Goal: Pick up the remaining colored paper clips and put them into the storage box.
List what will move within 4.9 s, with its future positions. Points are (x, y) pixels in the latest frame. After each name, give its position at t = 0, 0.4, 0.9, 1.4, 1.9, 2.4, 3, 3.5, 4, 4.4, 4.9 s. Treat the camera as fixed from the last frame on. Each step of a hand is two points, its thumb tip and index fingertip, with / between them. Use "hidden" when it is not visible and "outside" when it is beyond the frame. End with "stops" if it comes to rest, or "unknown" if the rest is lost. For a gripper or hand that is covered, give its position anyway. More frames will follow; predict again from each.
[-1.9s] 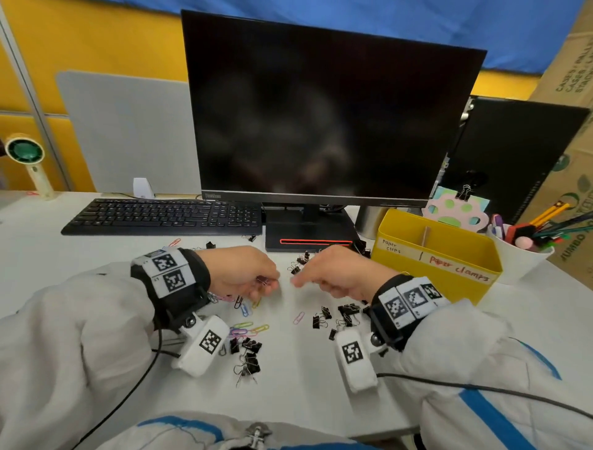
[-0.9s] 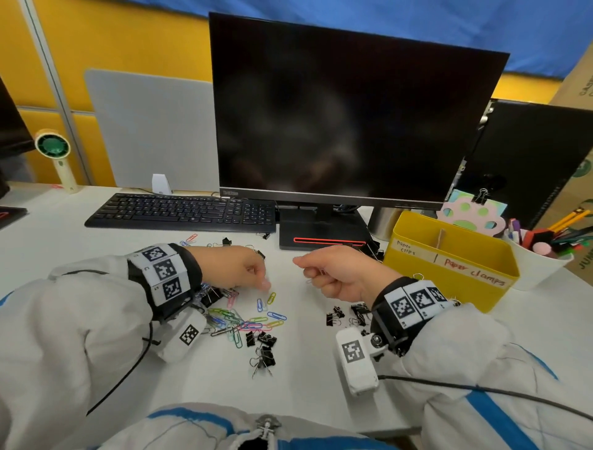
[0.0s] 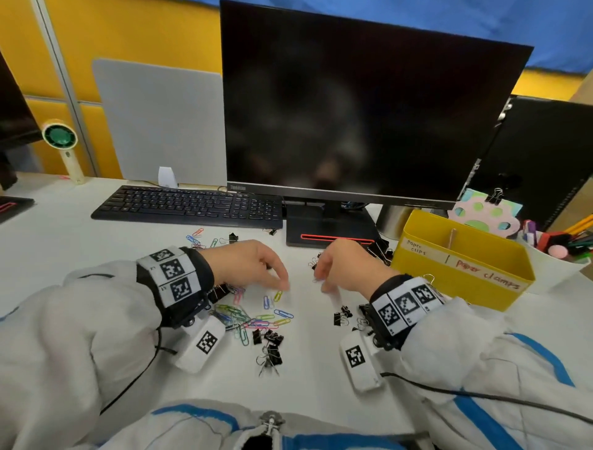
bunch of colored paper clips: (241, 319) (241, 319) (241, 319) (241, 319) (233, 317) (219, 307) (219, 307) (213, 310) (217, 298) (199, 272) hidden
small bunch of colored paper clips: hidden hidden hidden hidden hidden hidden hidden hidden hidden (225, 296) (256, 276)
left hand: (290, 283)/(285, 279) (275, 307)/(275, 296) (271, 261)/(267, 260) (272, 245)/(265, 267) (238, 330)/(250, 307) (245, 265)/(235, 267) (250, 258)/(254, 278) (188, 342)/(183, 319) (220, 312)/(204, 300) (214, 240)/(206, 269) (246, 253)/(227, 275)
right hand: (322, 290)/(315, 279) (313, 288)/(313, 280) (305, 273)/(306, 274) (278, 286)/(272, 269) (280, 316)/(274, 305) (272, 283)/(274, 285) (279, 271)/(285, 264) (224, 326)/(227, 292) (212, 318)/(212, 295) (226, 295)/(226, 285) (269, 218)/(287, 239)

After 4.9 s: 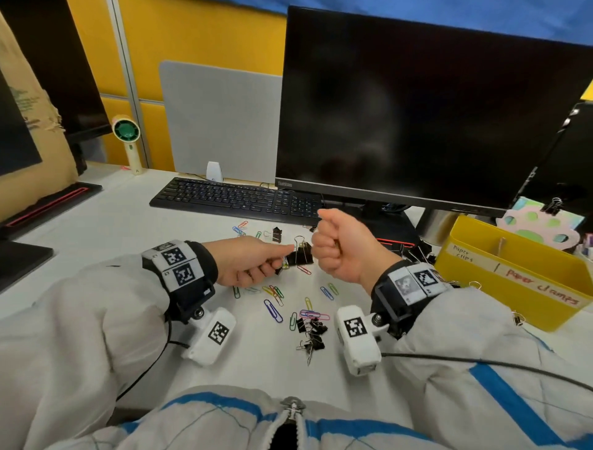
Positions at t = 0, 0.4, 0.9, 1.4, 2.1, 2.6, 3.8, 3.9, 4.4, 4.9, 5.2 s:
bunch of colored paper clips: hidden hidden hidden hidden (262, 239) hidden (266, 277) (269, 277) (239, 262) hidden hidden
small bunch of colored paper clips: (303, 268) (331, 253) hidden hidden (347, 262) hidden (303, 240) (280, 244) hidden hidden hidden
left hand: (294, 246)/(276, 264) (290, 307)/(291, 288) (282, 313)/(286, 294) (293, 295)/(284, 295) (266, 227)/(274, 230) (298, 249)/(299, 265) (283, 254)/(284, 260) (286, 252)/(295, 262) (251, 235)/(264, 245) (236, 235)/(232, 259) (264, 263)/(242, 261)
right hand: (319, 214)/(336, 234) (329, 241)/(306, 249) (304, 318)/(311, 301) (307, 305)/(312, 304) (347, 245)/(338, 245) (325, 294)/(340, 279) (299, 219)/(301, 228) (275, 220)/(277, 233) (241, 241)/(233, 235) (271, 270)/(267, 261) (282, 260)/(273, 254)

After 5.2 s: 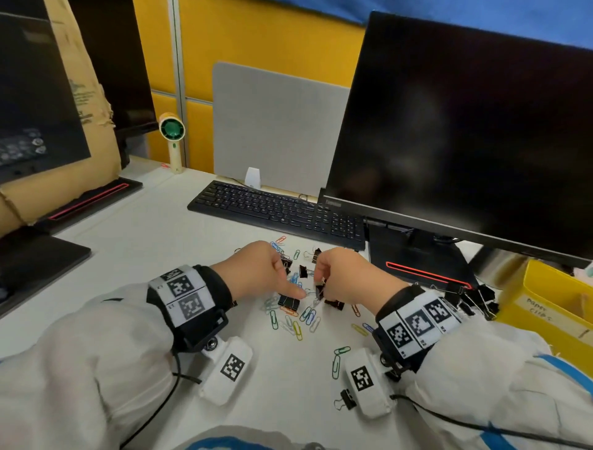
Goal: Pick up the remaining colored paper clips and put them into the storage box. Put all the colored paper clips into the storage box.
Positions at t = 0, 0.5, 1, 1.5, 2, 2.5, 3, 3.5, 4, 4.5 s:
bunch of colored paper clips: hidden hidden hidden hidden hidden (377, 282) (529, 268) hidden hidden hidden
large black binder clip: (289, 302) (298, 299) (292, 298) (245, 282) hidden hidden hidden hidden hidden hidden
left hand: (307, 293)/(282, 286) (299, 289)/(294, 286) (304, 287)/(293, 284) (258, 271)/(239, 268) (301, 226)/(292, 269) (404, 263)/(413, 278) (538, 247)/(546, 267) outside/(591, 300) (553, 263)/(564, 269) (367, 373)/(387, 337)
right hand: (325, 289)/(314, 280) (310, 295)/(293, 280) (296, 301)/(289, 286) (280, 334)/(263, 301) (324, 306)/(317, 303) (396, 269)/(388, 266) (584, 306)/(588, 317) (592, 303)/(591, 320) (569, 294)/(585, 289) (402, 343)/(396, 322)

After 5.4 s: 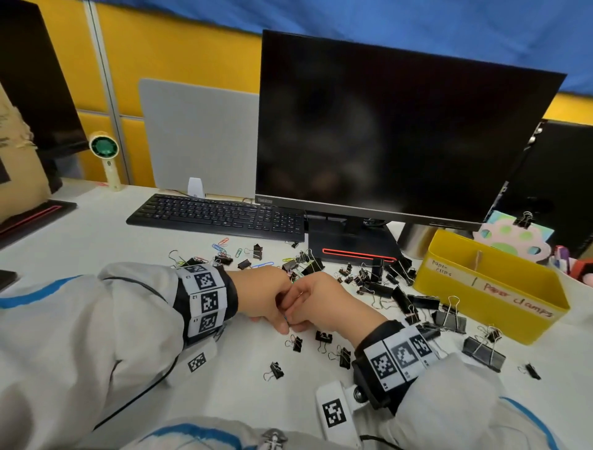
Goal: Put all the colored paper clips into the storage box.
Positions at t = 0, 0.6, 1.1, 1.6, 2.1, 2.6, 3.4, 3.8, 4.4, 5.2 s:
black binder clip: hidden hidden hidden hidden hidden hidden (271, 270) (271, 270) (259, 242) (257, 237)
left hand: (287, 332)/(279, 314) (287, 274)/(275, 287) (275, 260)/(284, 259) (273, 258)/(283, 265) (296, 282)/(286, 278) (284, 269)/(277, 263) (254, 239)/(253, 243) (274, 256)/(268, 248) (252, 243)/(249, 241) (250, 238)/(250, 238)
right hand: (293, 324)/(285, 314) (307, 301)/(299, 286) (301, 297)/(302, 292) (304, 260)/(296, 257) (298, 282)/(294, 272) (300, 288)/(284, 271) (292, 281)/(294, 278) (292, 281)/(297, 281) (285, 241)/(287, 244) (292, 272)/(288, 265)

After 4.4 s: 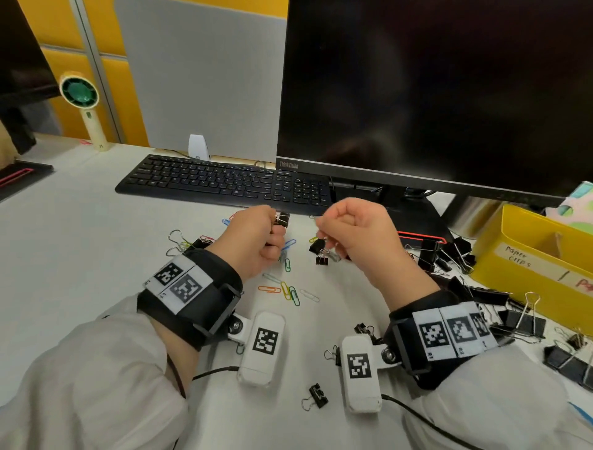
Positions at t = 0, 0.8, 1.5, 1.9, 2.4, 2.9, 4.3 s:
bunch of colored paper clips: (285, 291) (285, 291) (285, 291) (285, 291) (285, 291) (285, 291) (281, 310)
black binder clip: (282, 219) (280, 212) (264, 208) (265, 209) (269, 210) (275, 214) hidden
left hand: (273, 220)/(271, 218) (271, 214)/(272, 214) (254, 214)/(256, 211) (256, 213)/(258, 210) (261, 215)/(261, 211) (265, 218)/(265, 218) (253, 218)/(248, 228)
right hand: (319, 220)/(322, 224) (324, 256)/(317, 247) (338, 247)/(307, 236) (364, 237)/(346, 235) (370, 249)/(349, 239) (362, 262)/(353, 268) (262, 313)/(259, 306)

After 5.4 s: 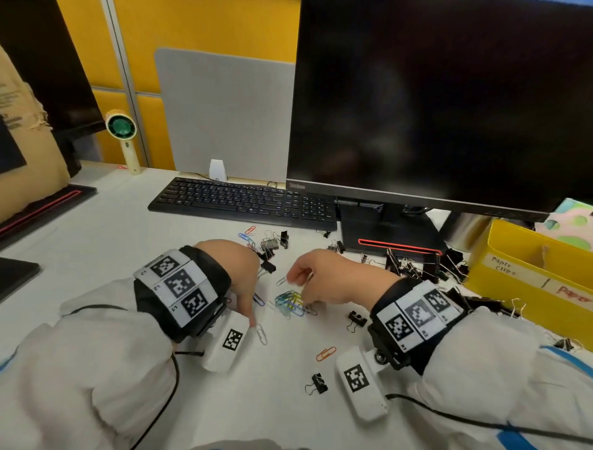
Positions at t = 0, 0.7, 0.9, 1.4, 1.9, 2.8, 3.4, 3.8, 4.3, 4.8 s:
bunch of colored paper clips: (291, 302) (287, 312) (287, 312) (284, 311) (284, 310) (284, 310) (273, 300) (249, 294) (235, 268) (234, 273)
left hand: (258, 327)/(238, 296) (205, 284)/(195, 253) (205, 269)/(189, 232) (201, 355)/(201, 322) (251, 326)/(242, 288) (251, 328)/(255, 286) (266, 312)/(250, 312) (269, 255)/(276, 302) (253, 260)/(255, 268) (244, 253)/(250, 273)
right hand: (308, 292)/(289, 279) (255, 306)/(244, 310) (258, 282)/(226, 275) (280, 293)/(259, 301) (310, 286)/(278, 277) (313, 330)/(302, 283) (264, 322)/(270, 300) (266, 286)/(266, 277) (271, 289)/(291, 272) (277, 305)/(270, 305)

